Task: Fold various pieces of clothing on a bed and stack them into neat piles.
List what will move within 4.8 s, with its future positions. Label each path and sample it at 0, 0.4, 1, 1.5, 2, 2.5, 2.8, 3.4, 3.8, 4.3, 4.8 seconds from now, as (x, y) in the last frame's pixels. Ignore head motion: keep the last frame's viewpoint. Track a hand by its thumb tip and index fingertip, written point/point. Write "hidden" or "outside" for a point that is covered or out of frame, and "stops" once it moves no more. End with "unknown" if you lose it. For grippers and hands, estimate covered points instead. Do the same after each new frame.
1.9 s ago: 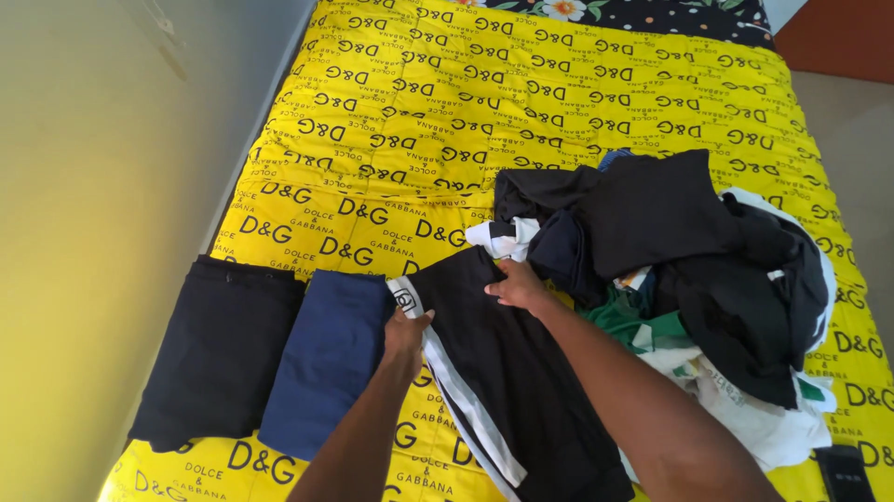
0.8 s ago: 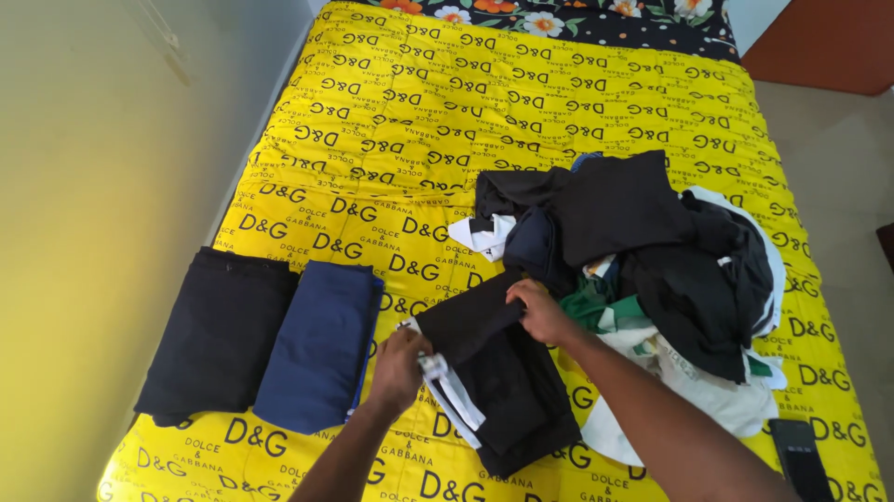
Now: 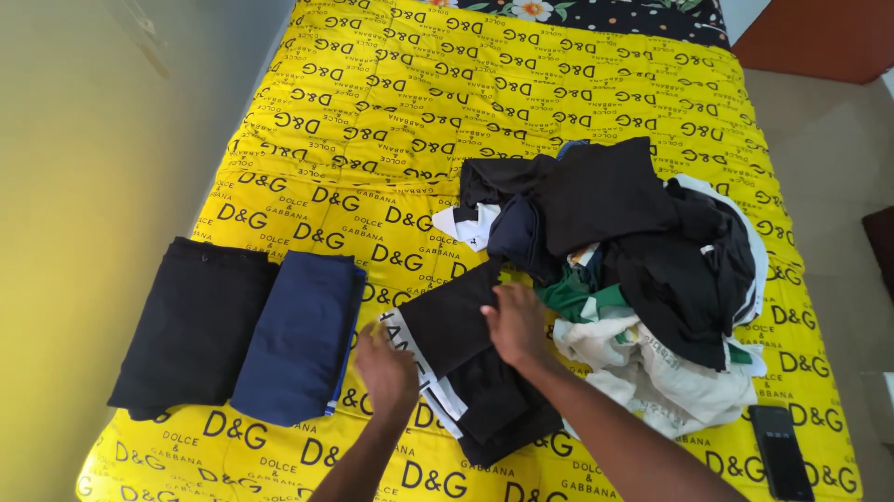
black garment with white lettered stripe: (472, 363) (472, 363) (471, 361) (479, 369) (457, 322) (476, 357) (473, 359) (475, 357) (475, 357) (474, 385) (477, 399)
left hand: (393, 350)/(375, 326) (445, 349)/(419, 313) (420, 334)/(397, 300) (420, 337)/(404, 317) (395, 302)/(386, 274) (423, 398)/(433, 364) (469, 442)/(451, 397) (459, 366)/(446, 330) (465, 365)/(452, 327) (470, 377)/(465, 365) (459, 399)/(469, 384)
right hand: (490, 311)/(501, 291) (461, 336)/(483, 294) (479, 324)/(477, 294) (488, 306)/(479, 285) (479, 263)/(472, 245) (538, 349)/(518, 327) (546, 385)/(525, 359) (467, 359)/(477, 323) (473, 362)/(486, 324) (489, 398)/(515, 371) (523, 393)/(477, 397)

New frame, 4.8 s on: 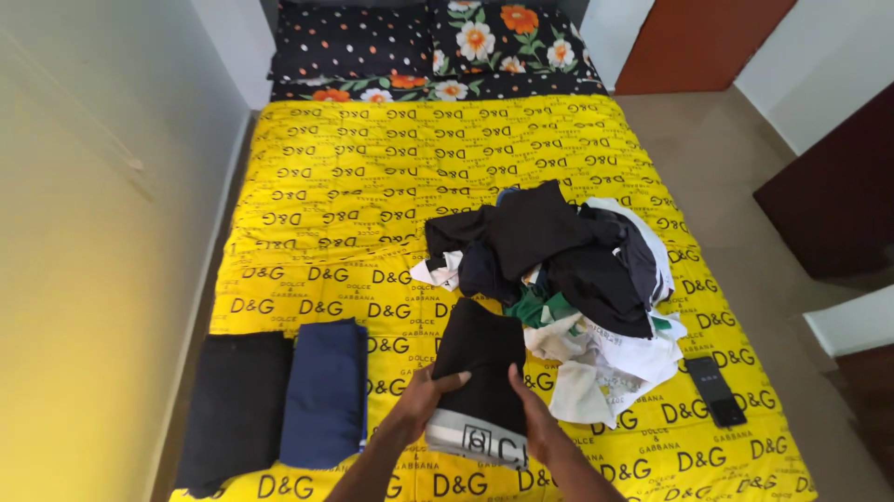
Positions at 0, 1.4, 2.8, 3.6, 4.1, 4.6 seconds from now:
black garment with white lettered stripe: (478, 379) (458, 306) (469, 409) (288, 434) (255, 410) (267, 397)
left hand: (464, 377)/(470, 369) (441, 323)/(417, 292) (440, 408)/(438, 389) (233, 421)/(262, 419) (216, 394)/(235, 397) (222, 376)/(228, 380)
right hand: (510, 368)/(479, 384) (510, 301)/(538, 270) (482, 342)/(460, 348) (308, 384)/(305, 390) (271, 376)/(285, 370) (279, 367)/(299, 358)

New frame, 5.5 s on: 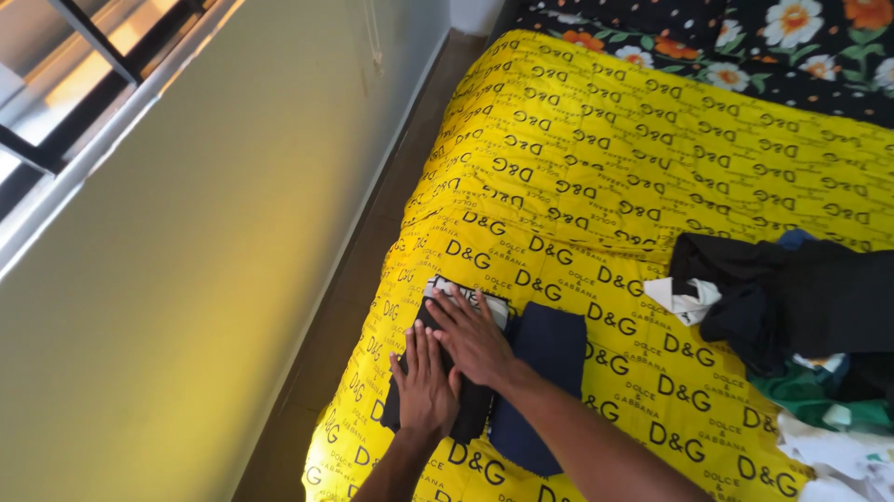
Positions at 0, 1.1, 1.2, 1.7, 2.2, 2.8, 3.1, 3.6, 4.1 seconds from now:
left hand: (454, 366)/(430, 330) (448, 388)/(411, 334) (438, 387)/(395, 354) (412, 368)/(404, 353) (407, 361)/(402, 345) (426, 387)/(420, 345) (428, 384)/(427, 345) (460, 416)/(457, 370) (626, 488)/(618, 444)
right hand: (438, 333)/(432, 301) (437, 355)/(441, 315) (438, 375)/(447, 330) (423, 383)/(443, 328) (410, 378)/(438, 327) (435, 411)/(468, 360) (435, 418)/(467, 369) (533, 420)/(540, 388) (695, 480)/(692, 446)

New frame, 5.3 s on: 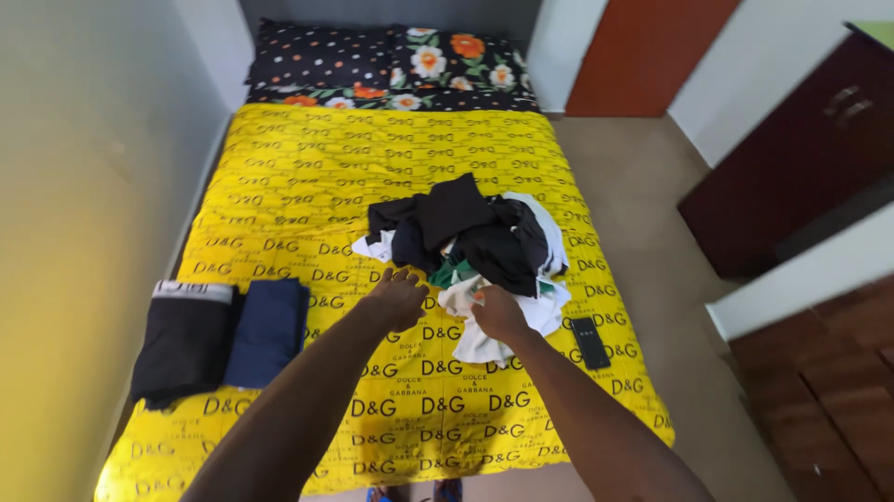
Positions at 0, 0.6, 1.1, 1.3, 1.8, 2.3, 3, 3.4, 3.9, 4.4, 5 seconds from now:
cream white shirt: (496, 318) (496, 318) (496, 318) (496, 318) (496, 318) (501, 323) (523, 301) (534, 295) (518, 261) (473, 260) (433, 242)
left hand: (422, 317)/(422, 295) (413, 326)/(417, 303) (430, 325)/(433, 302) (446, 324)/(445, 304) (502, 326)/(501, 306) (509, 321)/(508, 299) (517, 313)/(516, 288) (535, 270)/(512, 231) (485, 195)/(484, 193) (434, 161)/(449, 154) (347, 173)/(360, 159)
right hand: (475, 305)/(479, 296) (505, 336)/(513, 327) (522, 337)/(528, 332) (530, 338)/(537, 334) (549, 329)/(553, 327) (530, 323)/(533, 325) (565, 260)/(549, 264) (578, 223)/(552, 231) (564, 180)/(546, 171) (481, 249)/(486, 235) (449, 204)/(461, 201)

